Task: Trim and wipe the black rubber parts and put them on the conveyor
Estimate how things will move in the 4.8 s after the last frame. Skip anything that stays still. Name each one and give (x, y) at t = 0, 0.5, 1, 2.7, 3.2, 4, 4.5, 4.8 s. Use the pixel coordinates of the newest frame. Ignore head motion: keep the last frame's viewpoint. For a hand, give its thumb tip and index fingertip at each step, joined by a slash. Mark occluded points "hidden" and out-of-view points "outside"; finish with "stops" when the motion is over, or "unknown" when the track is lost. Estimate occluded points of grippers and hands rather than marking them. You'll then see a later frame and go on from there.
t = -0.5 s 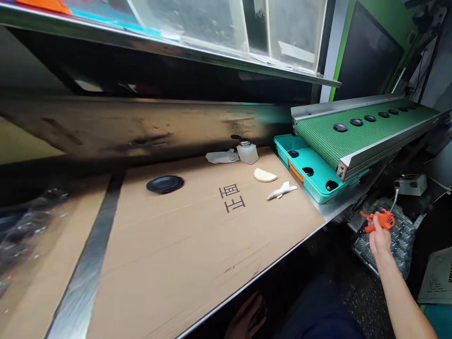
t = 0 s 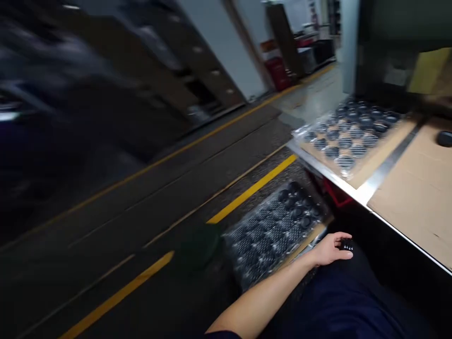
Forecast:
stack of black round caps: (347, 246) (269, 205) (275, 207) hidden hidden hidden hidden hidden
left hand: (352, 257)/(352, 237) (279, 207)/(270, 201) (280, 211)/(273, 203) unknown

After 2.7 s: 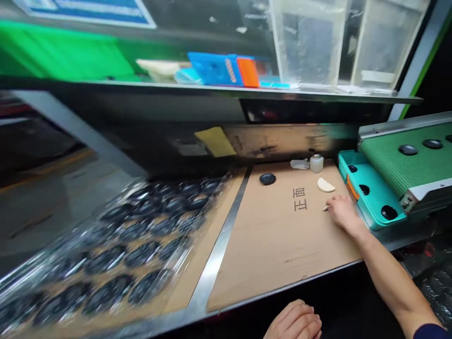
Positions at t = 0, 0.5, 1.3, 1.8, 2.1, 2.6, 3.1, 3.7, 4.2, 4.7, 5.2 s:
black round cap: (408, 149) (408, 149) (294, 188) (294, 191) (282, 189) (285, 191) (286, 191) (290, 190) (289, 193) (294, 199) (298, 201)
white wiping cloth: (327, 206) (321, 204) (311, 202) (317, 199) (310, 199) (319, 152) (316, 151) (285, 194) (303, 187) (299, 193) (304, 195)

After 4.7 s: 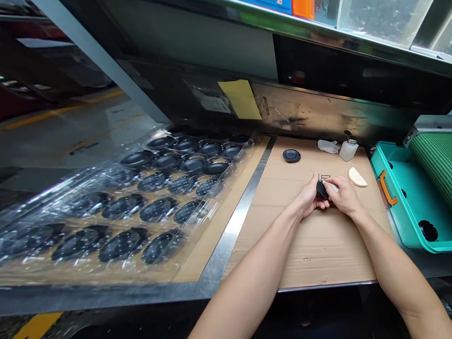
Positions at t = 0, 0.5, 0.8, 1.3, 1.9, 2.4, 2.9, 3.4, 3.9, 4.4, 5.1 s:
black round cap: (322, 190) (327, 194) (327, 197) (324, 194) (315, 184) (318, 180) (316, 181) (317, 181) (316, 185) (320, 185) (319, 183)
white wiping cloth: (330, 186) (334, 189) (336, 189) (336, 189) (341, 188) (350, 195) (360, 203) stops
cream half-round sponge: (357, 177) (357, 177) (357, 177) (357, 177) (357, 177) (334, 171) (333, 170) (327, 186) (324, 184) (327, 176) (328, 184)
left hand: (317, 172)/(331, 191) (327, 173)/(334, 198) (330, 175)/(334, 201) (320, 174)/(333, 194) (309, 172)/(328, 181) (312, 172)/(321, 169) (310, 172)/(320, 171) (314, 172)/(322, 171) (316, 175)/(326, 174) stops
right hand: (327, 185)/(324, 184) (331, 189)/(329, 191) (333, 189)/(332, 193) (335, 188)/(333, 190) (340, 179)/(339, 184) (333, 182)/(329, 176) (328, 184)/(324, 176) (324, 194)/(322, 177) (325, 188)/(324, 174) (327, 183)/(326, 173) (333, 183)/(329, 178)

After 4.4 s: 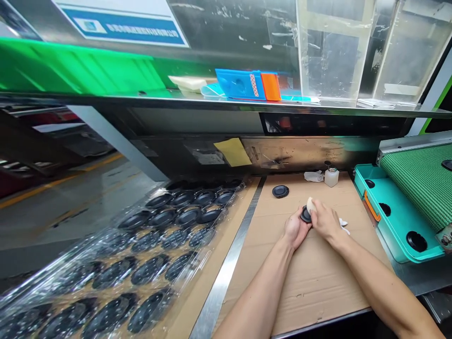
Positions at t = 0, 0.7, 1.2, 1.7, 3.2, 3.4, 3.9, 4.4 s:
black round cap: (307, 215) (306, 212) (304, 215) (302, 215) (308, 212) (307, 212) (294, 207) (300, 207)
white wiping cloth: (344, 225) (344, 225) (344, 225) (344, 225) (317, 210) (323, 206) (319, 214) (319, 214)
cream half-round sponge: (311, 205) (313, 212) (309, 212) (305, 214) (347, 202) stops
left hand: (302, 207)/(310, 204) (300, 206)/(308, 205) (301, 206)/(310, 202) (300, 206)/(309, 202) (304, 205)/(310, 202) (301, 204)/(308, 202) (283, 199)/(301, 201) (315, 209)/(291, 189)
right hand: (312, 211)/(310, 202) (317, 210)/(314, 206) (312, 209)/(314, 202) (308, 212)/(313, 207) (317, 207)/(317, 208) (322, 206)/(322, 207) (317, 212)/(319, 214) (317, 213)/(319, 214)

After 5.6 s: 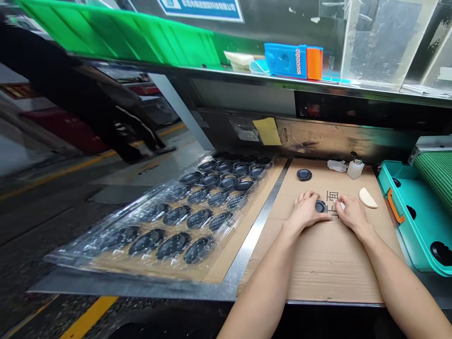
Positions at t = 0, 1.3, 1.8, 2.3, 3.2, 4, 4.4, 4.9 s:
black round cap: (321, 206) hidden hidden (325, 327) (317, 302) (315, 305) (314, 308) (313, 312)
right hand: (338, 202)/(339, 203) (388, 225)/(382, 218) outside unknown

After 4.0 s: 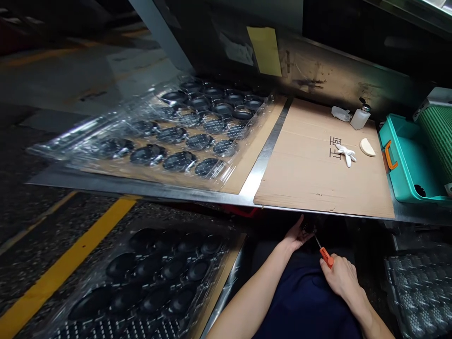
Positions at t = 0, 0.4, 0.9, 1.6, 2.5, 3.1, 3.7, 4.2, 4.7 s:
black round cap: (308, 226) (307, 228) (306, 230) (311, 239) (239, 236) (272, 167) (135, 85) (176, 96) hidden
black round cap: hidden hidden hidden hidden (217, 249) (262, 168) hidden hidden hidden
orange air blow gun: (326, 256) (324, 258) (322, 259) (449, 253) hidden hidden hidden hidden hidden
left hand: (303, 214)/(310, 221) (305, 216)/(310, 222) (305, 219)/(309, 221) (315, 232)/(314, 224) (214, 249)/(248, 215) (286, 180)/(281, 153) (160, 97)/(137, 78) (194, 111)/(176, 96) (233, 116)/(215, 103)
right hand: (324, 259)/(329, 268) (322, 261)/(326, 268) (321, 262)/(323, 269) outside/(449, 239) (355, 233)/(355, 237) (308, 151)/(307, 157) (306, 160)/(303, 163) stops

